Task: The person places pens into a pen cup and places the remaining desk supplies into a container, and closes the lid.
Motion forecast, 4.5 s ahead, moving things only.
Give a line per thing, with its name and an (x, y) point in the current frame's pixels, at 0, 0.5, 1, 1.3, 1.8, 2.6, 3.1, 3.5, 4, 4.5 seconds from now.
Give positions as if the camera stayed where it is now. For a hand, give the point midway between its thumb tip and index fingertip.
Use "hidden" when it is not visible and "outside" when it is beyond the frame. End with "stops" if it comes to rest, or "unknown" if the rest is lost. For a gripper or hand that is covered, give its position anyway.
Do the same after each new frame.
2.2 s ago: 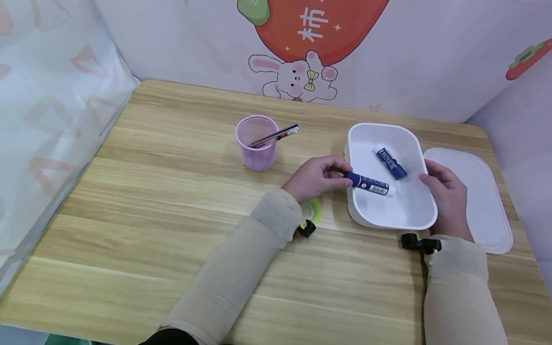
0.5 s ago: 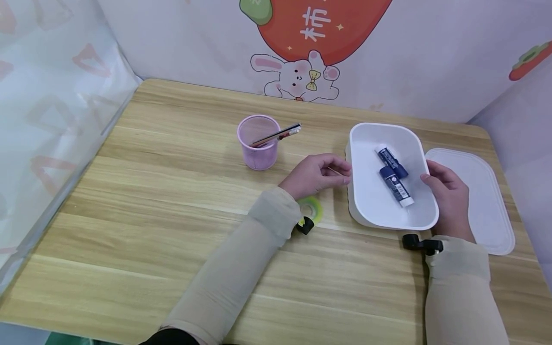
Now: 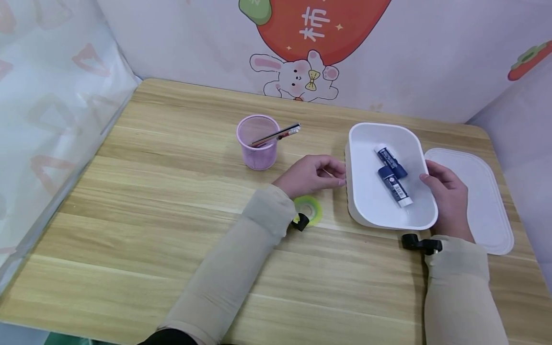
yellow-green tape roll: (307, 211) (307, 211) (307, 211) (306, 209) (313, 191) stops
left hand: (346, 178) (335, 187) (330, 194) (330, 192) (332, 175) (325, 174) (322, 178) (318, 178) stops

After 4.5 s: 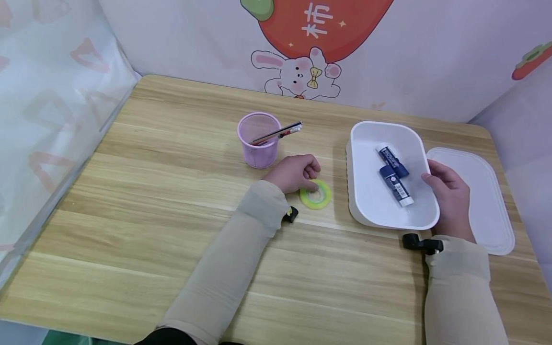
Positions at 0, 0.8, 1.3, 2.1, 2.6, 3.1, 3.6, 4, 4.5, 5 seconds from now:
yellow-green tape roll: (315, 194) (315, 192) (316, 191) (318, 189) (316, 193) (321, 188) (335, 178) (349, 176) (359, 166) (367, 173)
left hand: (319, 180) (318, 180) (319, 178) (321, 173) (320, 175) (323, 173) (332, 166) (340, 163) (350, 163) (355, 174)

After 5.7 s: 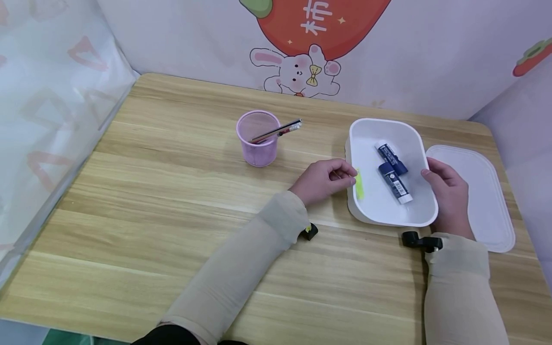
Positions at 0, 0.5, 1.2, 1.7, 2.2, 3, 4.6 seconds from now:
right hand: (428, 162) (429, 161) (429, 161) (430, 161) (432, 162) (471, 165) (495, 189)

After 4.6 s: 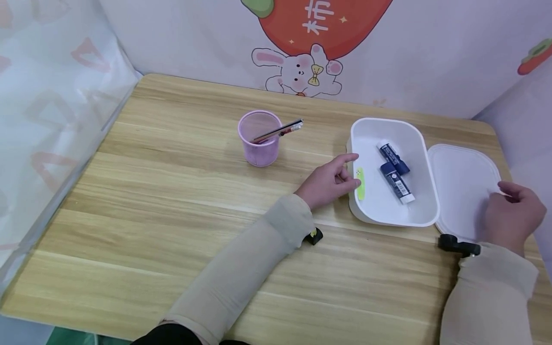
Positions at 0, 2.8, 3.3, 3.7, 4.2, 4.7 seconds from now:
white plastic lid: (471, 196) hidden (466, 164) (443, 164) (418, 156) (412, 165)

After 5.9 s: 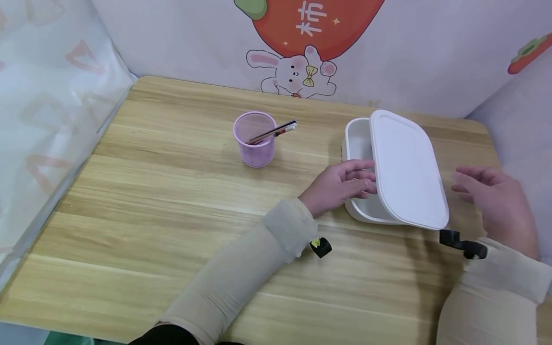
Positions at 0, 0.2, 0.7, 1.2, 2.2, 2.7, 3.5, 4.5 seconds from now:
white plastic lid: (409, 170) (409, 169) (409, 170) (404, 167) (388, 170) (389, 172) (383, 165) hidden
left hand: (377, 174) (376, 173) (374, 174) (362, 168) (352, 170) (352, 171) (346, 165) unknown
right hand: (456, 172) (447, 179) (441, 180) (442, 172) (426, 176) (425, 182) (420, 177) unknown

